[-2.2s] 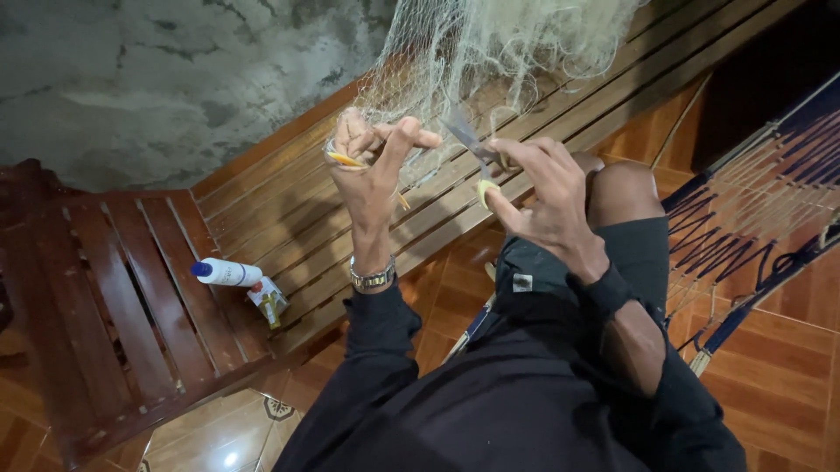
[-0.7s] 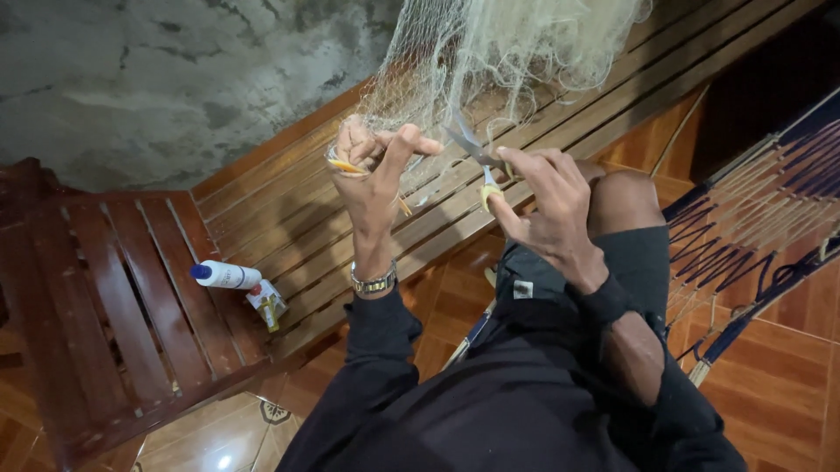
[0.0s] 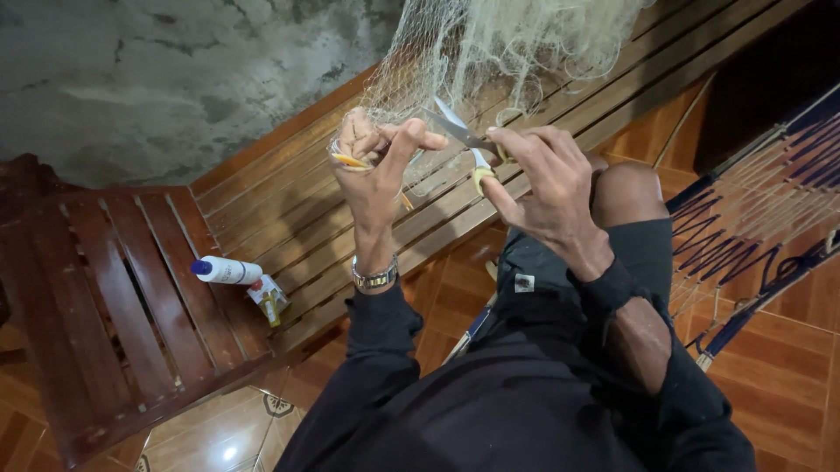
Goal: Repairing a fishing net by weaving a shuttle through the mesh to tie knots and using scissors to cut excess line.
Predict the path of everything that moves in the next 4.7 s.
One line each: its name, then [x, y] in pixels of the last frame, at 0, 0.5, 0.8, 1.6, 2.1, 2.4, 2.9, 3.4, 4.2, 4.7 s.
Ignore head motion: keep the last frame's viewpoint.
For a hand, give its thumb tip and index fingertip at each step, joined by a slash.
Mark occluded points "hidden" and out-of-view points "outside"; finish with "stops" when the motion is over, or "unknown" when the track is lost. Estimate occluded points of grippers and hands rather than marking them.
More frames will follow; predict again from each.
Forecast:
yellow-handled scissors: [475, 143] [480, 146] [504, 184] [457, 179] [466, 181] stops
yellow netting shuttle: [354, 163] [355, 161] [330, 152] [315, 156] [375, 167] [386, 160] [503, 170] [661, 184] [565, 207] [665, 110]
white fishing net: [495, 47] [494, 48] [482, 45] [462, 40] [473, 58] [477, 51] [465, 44] [472, 54] [454, 59] [443, 67]
left hand: [420, 121]/[381, 141] [412, 120]/[379, 146] [351, 104]/[346, 137] [310, 124]/[361, 126] [326, 126]/[384, 130] [326, 136]/[368, 128] [332, 99]/[327, 120] [324, 98]/[329, 116] [329, 103]/[331, 124] [321, 102]/[327, 121]
right hand: [480, 167]/[491, 128] [487, 165]/[492, 132] [498, 202]/[508, 175] [464, 187]/[464, 179] [406, 188]/[393, 163] [421, 178]/[402, 158] [457, 210]/[450, 196] [612, 217]/[586, 228] [546, 231]/[531, 232] [643, 141]/[627, 152]

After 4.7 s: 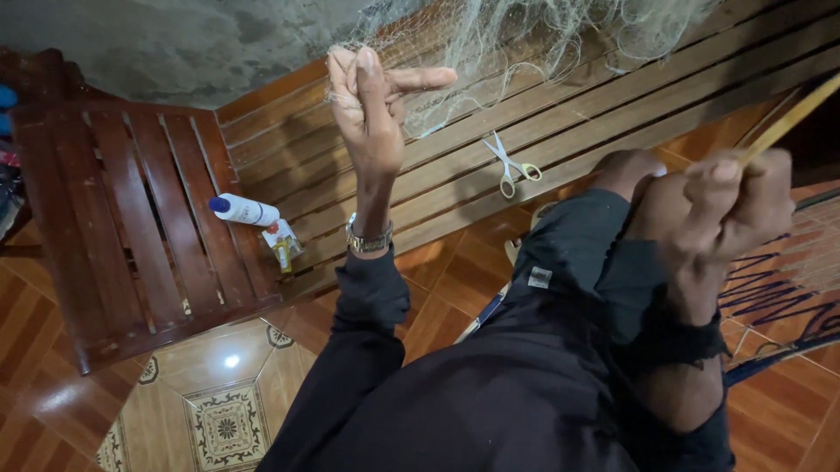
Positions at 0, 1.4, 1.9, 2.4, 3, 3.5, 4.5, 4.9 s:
yellow netting shuttle: [774, 131] [784, 31] hidden hidden [685, 106] [446, 215] [531, 93] [539, 78]
white fishing net: [518, 37] [521, 34] [524, 35] [532, 28] [540, 33] [542, 30] [557, 17] [567, 12]
left hand: [370, 59]/[372, 82] [434, 82]/[378, 84] [437, 78]/[386, 82] [431, 79]/[382, 88] [450, 99]/[390, 90] [461, 93]/[389, 93] [435, 84]/[409, 96] [439, 83]/[406, 97]
right hand: [737, 164]/[709, 171] outside/[787, 3] [839, 21]/[831, 13] [831, 11]/outside [644, 176]/[584, 209] [433, 258]/[402, 253] [580, 106]/[568, 59] [590, 104]/[580, 49]

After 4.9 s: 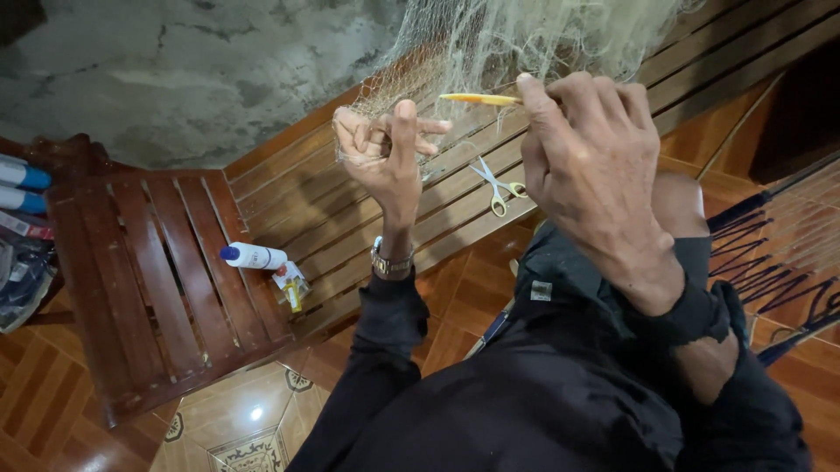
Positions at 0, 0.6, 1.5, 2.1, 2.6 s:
yellow netting shuttle: [492, 100] [481, 104] [467, 150] [720, 27] [533, 159]
white fishing net: [512, 39] [514, 28] [537, 29] [519, 39] [518, 42]
left hand: [407, 114]/[380, 130] [398, 108]/[373, 130] [429, 111]/[401, 126] [414, 118]/[379, 124] [400, 111]/[376, 130]
right hand: [542, 117]/[523, 71] [522, 119]/[502, 87] [468, 130]/[458, 108] [674, 72]/[649, 60] [529, 183]/[525, 183]

